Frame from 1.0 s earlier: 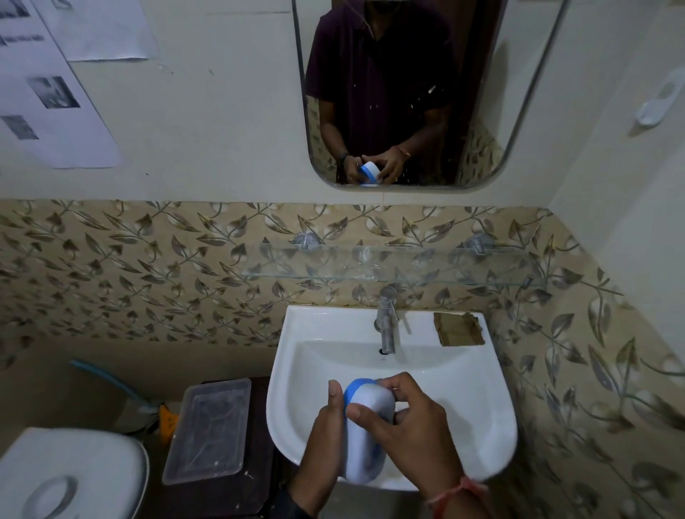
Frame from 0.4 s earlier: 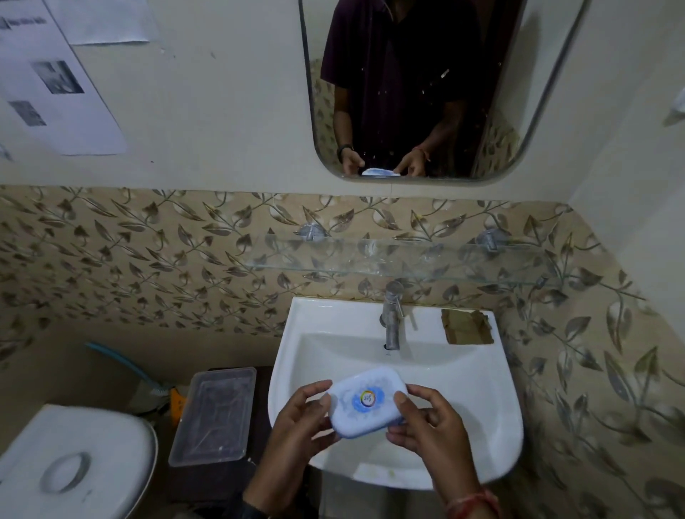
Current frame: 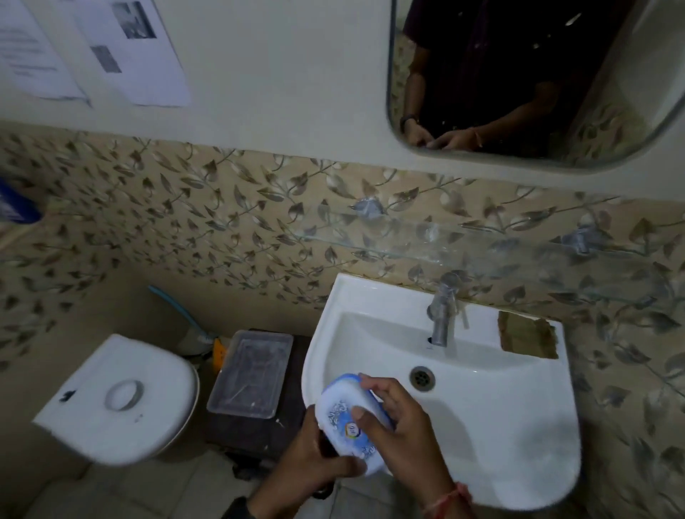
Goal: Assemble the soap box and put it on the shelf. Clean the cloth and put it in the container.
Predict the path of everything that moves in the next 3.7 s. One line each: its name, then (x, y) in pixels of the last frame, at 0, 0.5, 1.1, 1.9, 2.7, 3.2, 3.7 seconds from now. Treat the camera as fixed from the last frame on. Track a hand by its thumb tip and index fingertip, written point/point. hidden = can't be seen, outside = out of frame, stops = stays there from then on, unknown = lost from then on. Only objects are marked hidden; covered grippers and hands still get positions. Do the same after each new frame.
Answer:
white and blue soap box: (352, 424) (254, 391) (395, 278) (458, 230) stops
olive-brown cloth: (528, 335) (528, 335) (528, 335) (528, 335) (529, 335) (534, 335) (496, 385)
left hand: (366, 466)/(346, 407) (228, 383)/(234, 376) (369, 269)/(352, 242) (447, 231)/(431, 215) (512, 325)/(499, 315) (520, 326)/(514, 315) (505, 382)/(510, 372)
right hand: (354, 408)/(359, 389) (250, 405)/(267, 368) (408, 272)/(424, 268) (500, 219)/(508, 220) (517, 416)/(533, 403) (538, 396)/(540, 384) (508, 362)/(481, 355)

